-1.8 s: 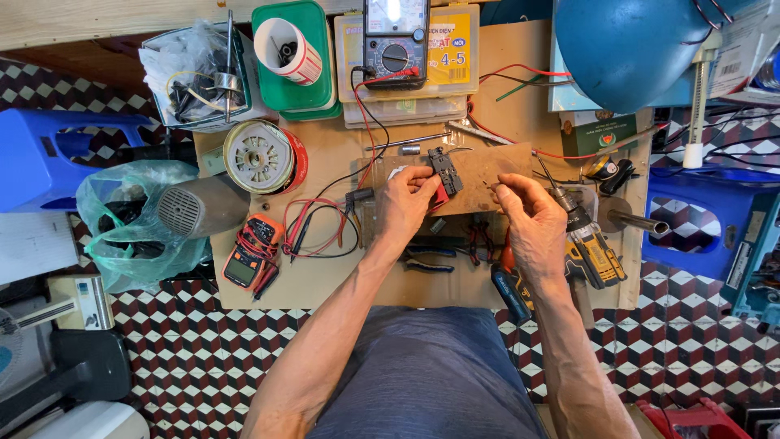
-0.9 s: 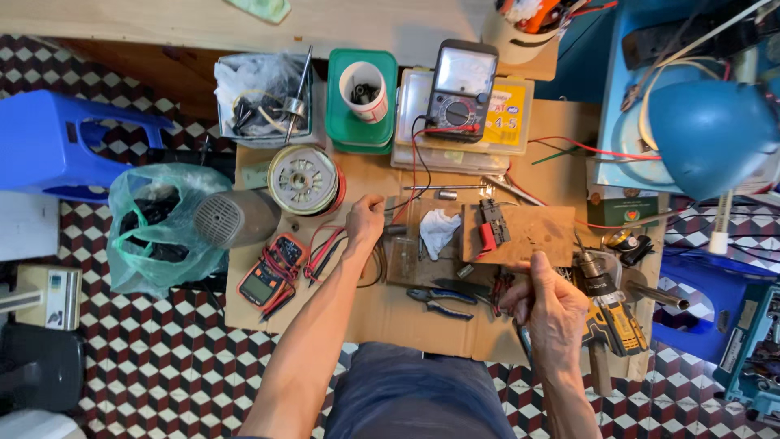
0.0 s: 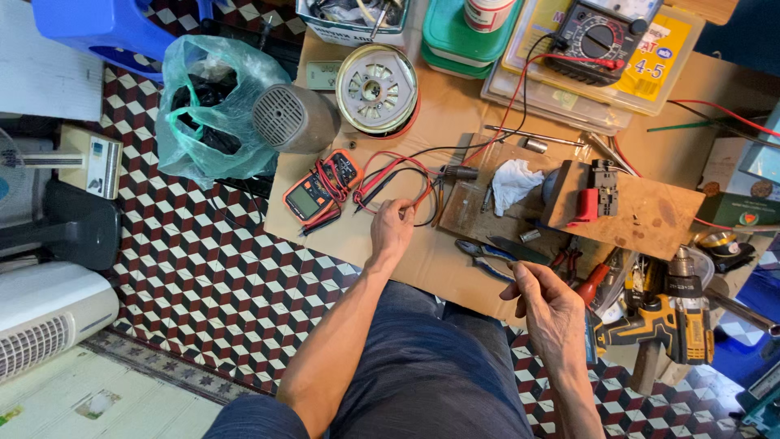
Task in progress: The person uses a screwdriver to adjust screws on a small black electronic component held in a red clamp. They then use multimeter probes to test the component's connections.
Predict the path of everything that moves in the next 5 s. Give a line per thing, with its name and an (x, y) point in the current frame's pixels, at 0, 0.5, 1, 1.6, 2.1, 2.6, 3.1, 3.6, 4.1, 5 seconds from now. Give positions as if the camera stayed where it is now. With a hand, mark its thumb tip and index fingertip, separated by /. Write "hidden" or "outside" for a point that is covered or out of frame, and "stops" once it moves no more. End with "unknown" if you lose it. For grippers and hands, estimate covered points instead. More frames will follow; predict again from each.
black switch component with red trigger: (600, 193) (600, 193) (600, 193) (600, 193) (600, 193) (600, 193) (600, 193) (605, 199) (616, 194) (619, 193)
red multimeter probe: (372, 183) (372, 183) (374, 184) (381, 203) (464, 222) outside (697, 287) (655, 250) (651, 245) (647, 244)
black multimeter probe: (377, 189) (377, 189) (376, 197) (380, 210) (460, 219) (532, 187) (535, 172) (541, 173) (552, 170) (570, 176)
left hand: (409, 210)/(408, 206) (383, 206)/(361, 201) (387, 255)/(379, 247) (410, 292)/(409, 279) (456, 235)/(464, 213) (531, 174)/(544, 181) (573, 189)/(567, 181) (569, 186)/(564, 181) (579, 185)/(573, 180) (593, 187)/(586, 183)
right hand: (522, 272)/(511, 270) (473, 265)/(468, 265) (451, 199)/(449, 196) (401, 212)/(397, 199) (451, 247)/(450, 216) (772, 365)/outside (668, 265)/(687, 251) (622, 215)/(630, 216) stops

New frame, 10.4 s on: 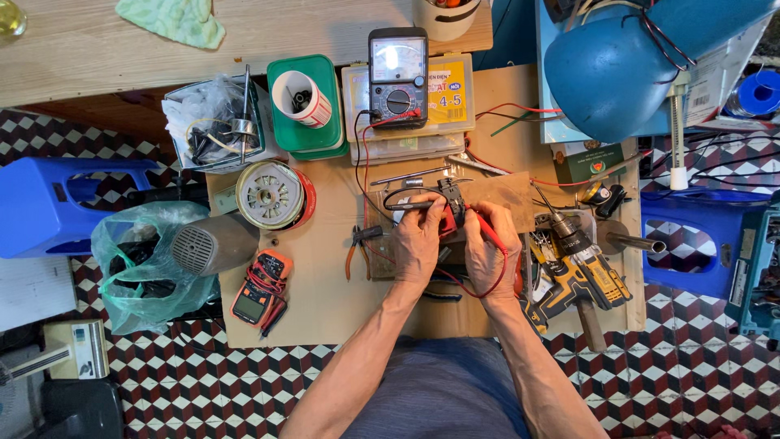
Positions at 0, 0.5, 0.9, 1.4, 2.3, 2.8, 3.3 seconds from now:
black multimeter probe: (409, 206) (410, 206) (412, 208) (414, 201) (399, 219) (396, 204) (402, 192)
left hand: (440, 202)/(440, 199) (441, 203)/(441, 200) (442, 203)/(439, 200) (445, 197)/(441, 195) (429, 215)/(433, 213) (424, 202)/(425, 200) (430, 190)/(428, 190)

